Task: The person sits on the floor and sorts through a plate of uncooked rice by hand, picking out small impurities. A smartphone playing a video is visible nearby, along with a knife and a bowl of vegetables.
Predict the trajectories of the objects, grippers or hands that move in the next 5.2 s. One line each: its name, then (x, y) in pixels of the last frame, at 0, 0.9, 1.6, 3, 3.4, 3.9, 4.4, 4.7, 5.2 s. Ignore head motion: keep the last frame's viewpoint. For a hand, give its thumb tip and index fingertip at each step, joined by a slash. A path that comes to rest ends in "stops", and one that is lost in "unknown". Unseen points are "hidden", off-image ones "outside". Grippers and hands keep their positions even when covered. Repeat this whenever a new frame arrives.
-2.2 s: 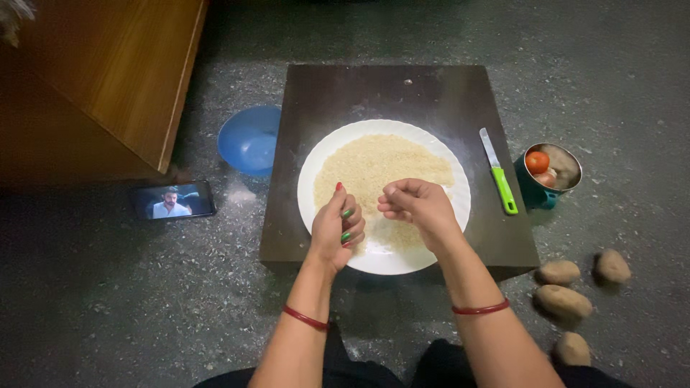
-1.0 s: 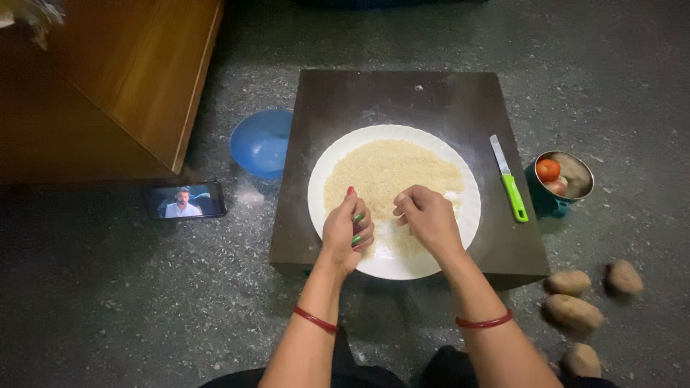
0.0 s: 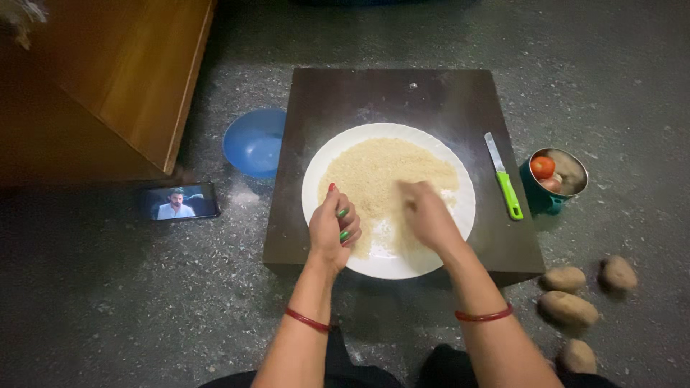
left hand: (332, 186)/(336, 214) (332, 186)/(337, 214) (327, 185)/(333, 215) (325, 185)/(334, 214) (328, 185)/(337, 214) (336, 189)/(342, 214) (360, 192)/(361, 220) (364, 196)/(359, 224) (328, 189)/(339, 218)
right hand: (407, 208)/(395, 186) (404, 216)/(400, 199) (440, 198)/(439, 172) (400, 211)/(395, 203) (413, 198)/(408, 187) (409, 194)/(407, 186) (407, 199)/(405, 188) (409, 208)/(410, 197) (378, 237)/(368, 222)

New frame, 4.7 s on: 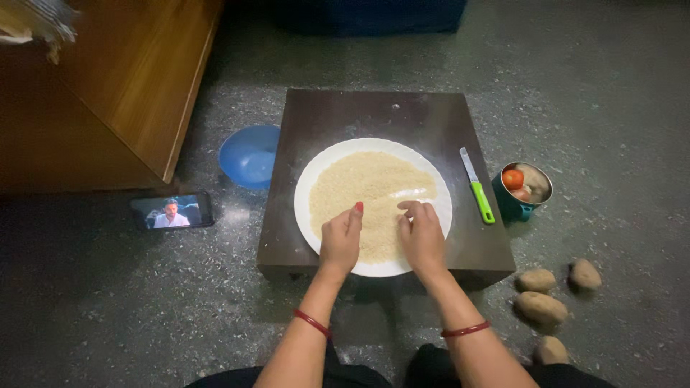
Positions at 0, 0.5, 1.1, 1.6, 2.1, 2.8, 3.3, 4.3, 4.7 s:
left hand: (360, 204)/(355, 230) (327, 197)/(337, 225) (327, 194)/(332, 225) (333, 194)/(336, 225) (325, 196)/(334, 226) (325, 198)/(335, 227) (327, 196)/(336, 226) (325, 194)/(332, 226) (316, 193)/(324, 221)
right hand: (401, 217)/(402, 206) (372, 243)/(363, 228) (422, 205)/(418, 192) (420, 208)/(418, 197) (363, 222)/(359, 215) (372, 210)/(370, 207) (394, 204)/(379, 199) (399, 200)/(393, 198) (395, 206)/(394, 205)

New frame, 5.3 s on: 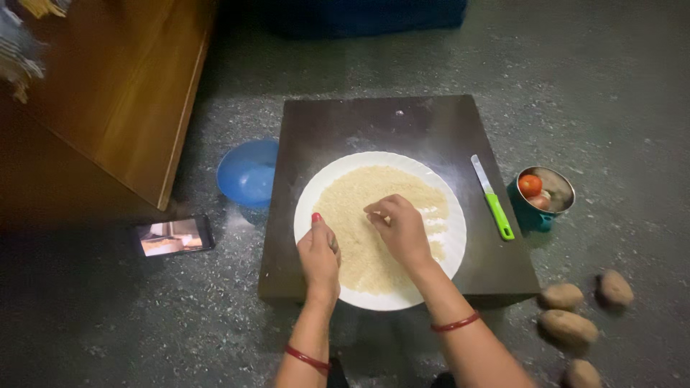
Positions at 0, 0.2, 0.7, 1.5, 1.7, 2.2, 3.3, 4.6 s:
right hand: (371, 219)/(368, 210) (369, 220)/(369, 214) (395, 221)/(379, 217) (389, 228)/(377, 219) (390, 226)/(378, 218) (389, 230)/(380, 223) (390, 228)/(377, 220) (384, 229)/(379, 222)

